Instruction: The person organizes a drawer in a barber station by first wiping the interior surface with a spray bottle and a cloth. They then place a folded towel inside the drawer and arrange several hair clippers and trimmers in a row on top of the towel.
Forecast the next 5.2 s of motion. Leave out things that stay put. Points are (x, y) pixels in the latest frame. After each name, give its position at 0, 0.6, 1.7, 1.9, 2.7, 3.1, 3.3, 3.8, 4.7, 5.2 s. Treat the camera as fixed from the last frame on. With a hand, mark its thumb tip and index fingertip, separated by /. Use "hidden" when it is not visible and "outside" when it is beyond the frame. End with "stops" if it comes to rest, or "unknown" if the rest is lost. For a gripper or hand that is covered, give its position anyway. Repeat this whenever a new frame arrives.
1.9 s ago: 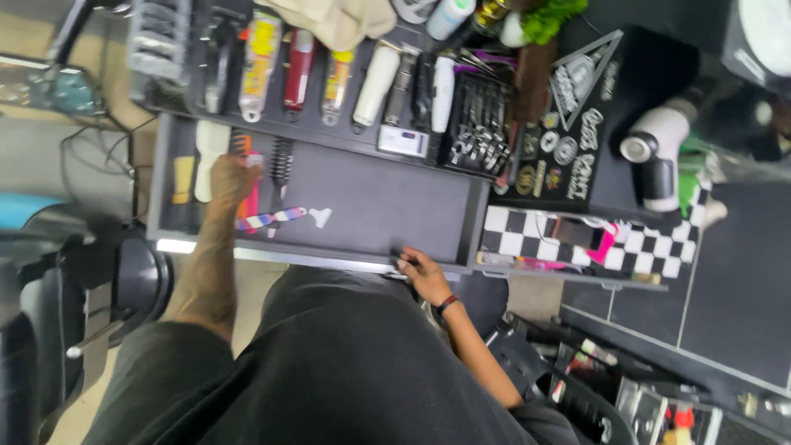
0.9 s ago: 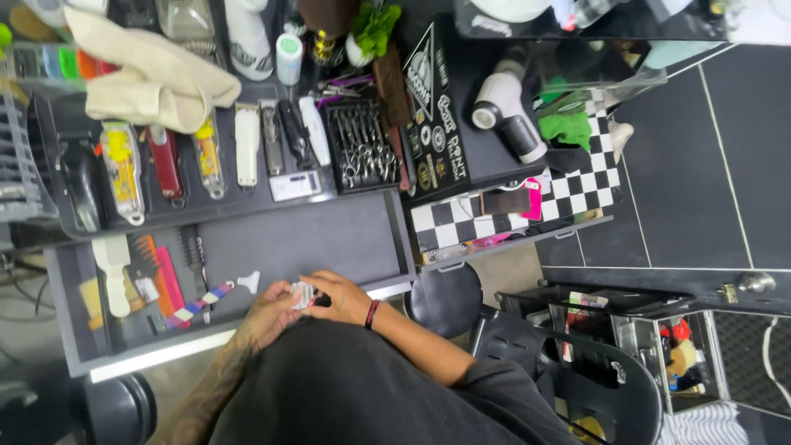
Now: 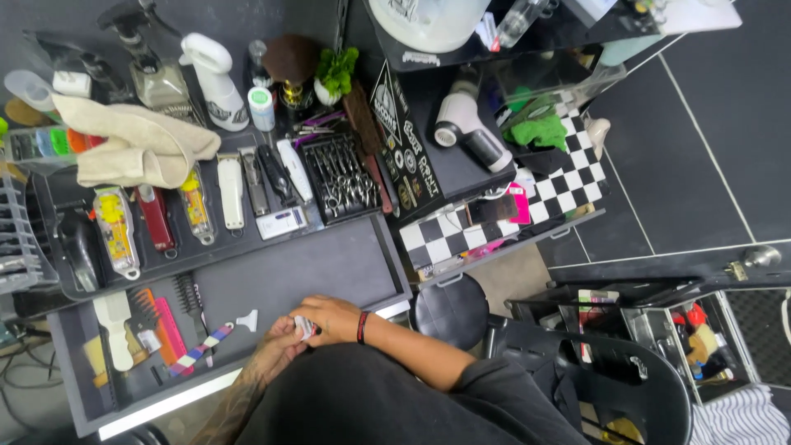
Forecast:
small razor blade box: (304, 328) (371, 283) (386, 287) (389, 288) hidden hidden hidden (357, 231) hidden hidden
striped straight razor: (203, 349) (203, 349) (203, 349) (202, 352) (219, 345) (217, 347) (219, 345) (215, 350) (222, 358) (223, 360)
left hand: (303, 328)/(299, 324) (281, 351)/(268, 338) (242, 353)/(236, 345) (234, 355)/(229, 345) (207, 364)/(195, 353) (206, 366)/(198, 355) (209, 365)/(201, 353) (203, 367)/(196, 356) (201, 361)/(200, 355) (201, 360)/(200, 355)
right hand: (308, 340)/(291, 322) (388, 290)/(368, 272) (381, 285)/(384, 278) (388, 284)/(390, 275) (394, 288)/(384, 280) (396, 283)/(384, 280) (401, 291)/(385, 278) (360, 233)/(371, 230) (344, 239)/(351, 218) (359, 248)/(355, 221)

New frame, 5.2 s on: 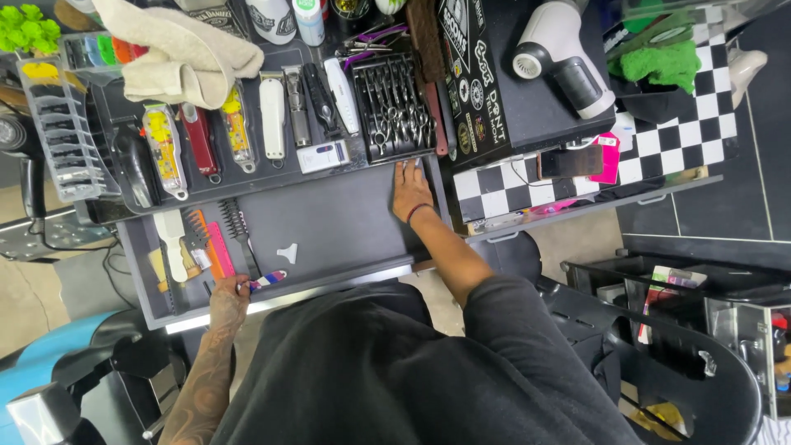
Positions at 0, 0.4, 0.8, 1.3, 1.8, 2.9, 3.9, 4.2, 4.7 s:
striped straight razor: (265, 281) (264, 282) (264, 283) (265, 286) (267, 287) (268, 284) (270, 287) (255, 288) (240, 296)
left hand: (245, 278)/(245, 273) (244, 282)/(244, 276) (243, 283)/(243, 277) (245, 278)/(248, 277) (246, 281)/(249, 280) (244, 281)/(247, 279) (243, 276)/(246, 275) (253, 282)/(245, 273) (237, 268)/(219, 264)
right hand: (401, 192)/(400, 162) (404, 194)/(407, 162) (402, 181)/(407, 172) (388, 193)/(393, 169) (377, 185)/(380, 163) (391, 195)/(399, 168) (391, 184)/(387, 160) (390, 193)/(380, 174) (375, 250)/(361, 243)

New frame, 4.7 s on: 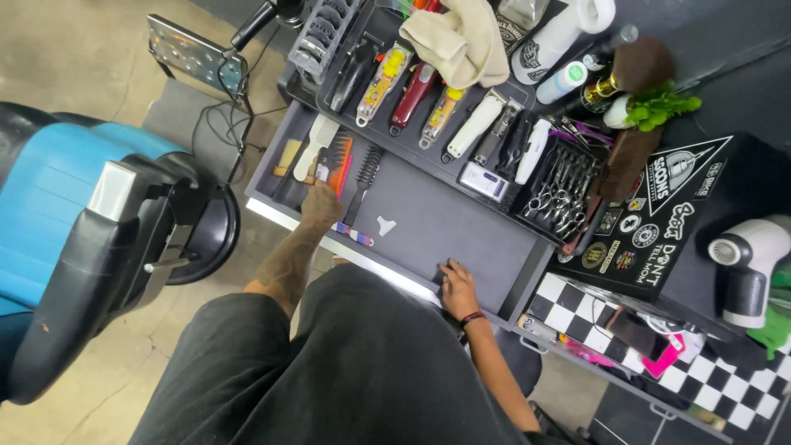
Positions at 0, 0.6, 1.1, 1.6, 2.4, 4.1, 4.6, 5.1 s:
small white blade packet: (323, 173) (323, 173) (321, 173) (325, 175) (427, 260) (496, 296) stops
small white T-shaped plastic piece: (386, 225) (386, 225) (386, 225) (386, 225) (386, 225) (383, 241) (399, 251) (397, 259)
left hand: (332, 206)/(323, 191) (341, 194)/(342, 195) (334, 191)/(317, 183) (336, 185)/(316, 181) (404, 270)/(405, 246) (383, 232)/(383, 223) (331, 193)/(330, 192) (321, 216)/(318, 209)
right hand: (445, 279)/(440, 265) (438, 280)/(437, 266) (414, 273)/(412, 259) (426, 284)/(425, 271) (439, 261)/(433, 252) (436, 277)/(436, 267) (408, 261)/(407, 243) (396, 266)/(399, 255)

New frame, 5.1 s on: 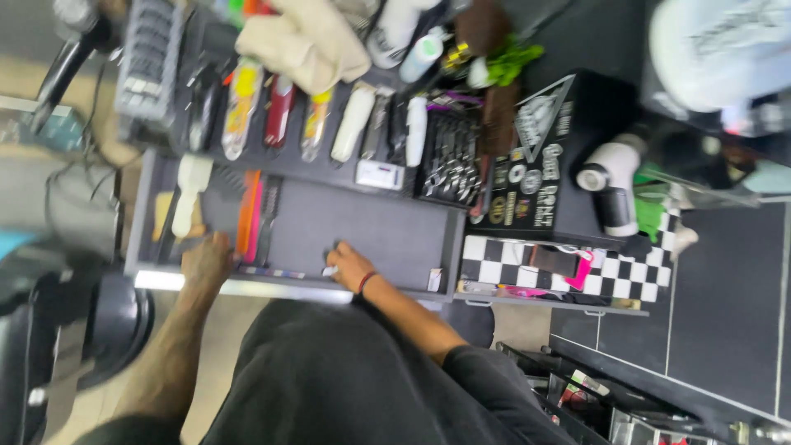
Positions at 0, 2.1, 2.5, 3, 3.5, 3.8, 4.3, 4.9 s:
white paddle comb with black comb: (189, 192) (173, 175) (185, 178) (375, 232) (430, 216) (427, 218) (435, 223) (447, 220)
bunch of orange and pink combs and black brush: (253, 216) (253, 216) (253, 216) (253, 216) (253, 216) (263, 200) (262, 199) (370, 223)
left hand: (232, 255)/(227, 249) (181, 203)/(159, 207) (202, 219)/(202, 226) (358, 272)/(350, 255) (320, 261)/(314, 248) (283, 248)/(270, 236) (287, 232)/(262, 214) (352, 242)/(354, 224)
right hand: (331, 276)/(331, 265) (525, 202)/(519, 192) (402, 266)/(388, 260) (364, 235)/(359, 244) (411, 245)/(433, 226) (413, 247)/(431, 227) (405, 246)/(422, 231) (369, 245)/(366, 220)

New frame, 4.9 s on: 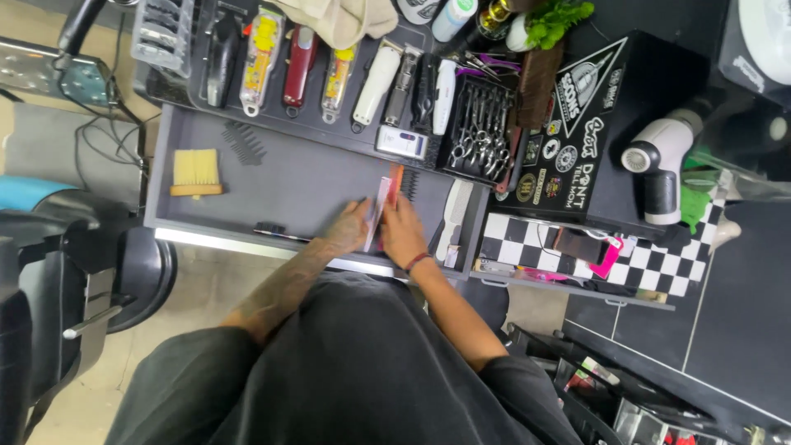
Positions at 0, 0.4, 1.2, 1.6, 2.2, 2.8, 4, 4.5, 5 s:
striped straight razor: (282, 234) (282, 234) (282, 234) (292, 236) (312, 240) (412, 205) (405, 225) (400, 218) (455, 241)
bunch of orange and pink combs and black brush: (388, 204) (431, 210) (449, 218) (451, 206) (432, 210) stops
dark gray wide-tooth comb: (245, 142) (245, 142) (356, 184) (387, 195) (434, 212) stops
yellow neck brush with wooden handle: (195, 173) (195, 173) (195, 173) (195, 173) (195, 173) (195, 173) (201, 170) (277, 181) (363, 227)
left hand: (369, 223)/(372, 204) (271, 229)/(273, 211) (353, 213)/(354, 187) (264, 231)/(263, 216) (296, 231)/(294, 225) (319, 218)/(321, 196) (219, 204)/(192, 177) (280, 216)/(275, 191) (332, 252)/(332, 234)
right hand: (385, 227)/(384, 201) (414, 229)/(417, 202) (396, 256)/(400, 230) (405, 239)/(421, 213) (362, 246)/(356, 235) (416, 233)/(413, 219) (432, 233)/(449, 211) (395, 237)/(398, 217) (356, 239)/(371, 204)

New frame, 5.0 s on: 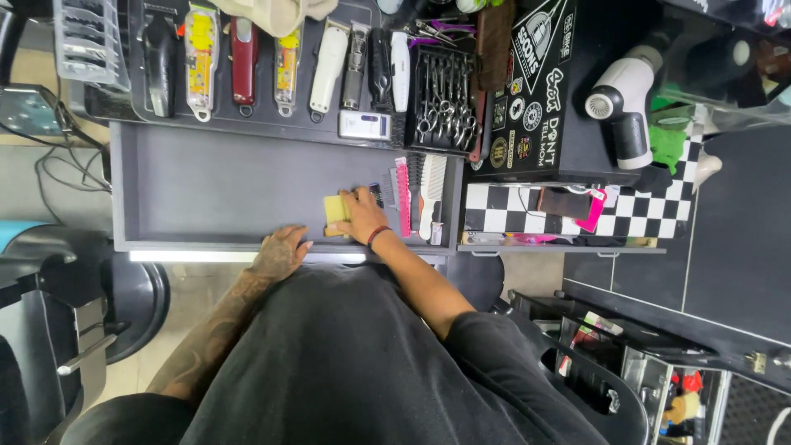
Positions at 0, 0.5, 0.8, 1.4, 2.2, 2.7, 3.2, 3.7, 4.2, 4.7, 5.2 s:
striped straight razor: (377, 198) (377, 198) (377, 198) (377, 198) (374, 227) (379, 213) (383, 203) (383, 203) (383, 203) (383, 203) hidden
yellow neck brush with wooden handle: (337, 214) (373, 196) (367, 195) (422, 193) stops
cream towel: (269, 14) (269, 14) (269, 14) (269, 14) outside outside outside (142, 366) (248, 213) (255, 203) (248, 199)
left hand: (310, 244)/(308, 226) (311, 244)/(308, 231) (312, 244)/(309, 232) (306, 230)/(307, 216) outside outside outside outside/(16, 394) (144, 149)/(139, 144) (169, 150)/(154, 142) (179, 167)/(137, 158)
right hand: (331, 227)/(341, 190) (360, 223)/(374, 188) (366, 217)/(365, 202) (423, 220)/(420, 213) (395, 248)/(396, 235) (54, 225)/(14, 119) outside (312, 298)/(317, 287) (359, 184)/(363, 169) (348, 185)/(365, 189) (341, 158)/(358, 176)

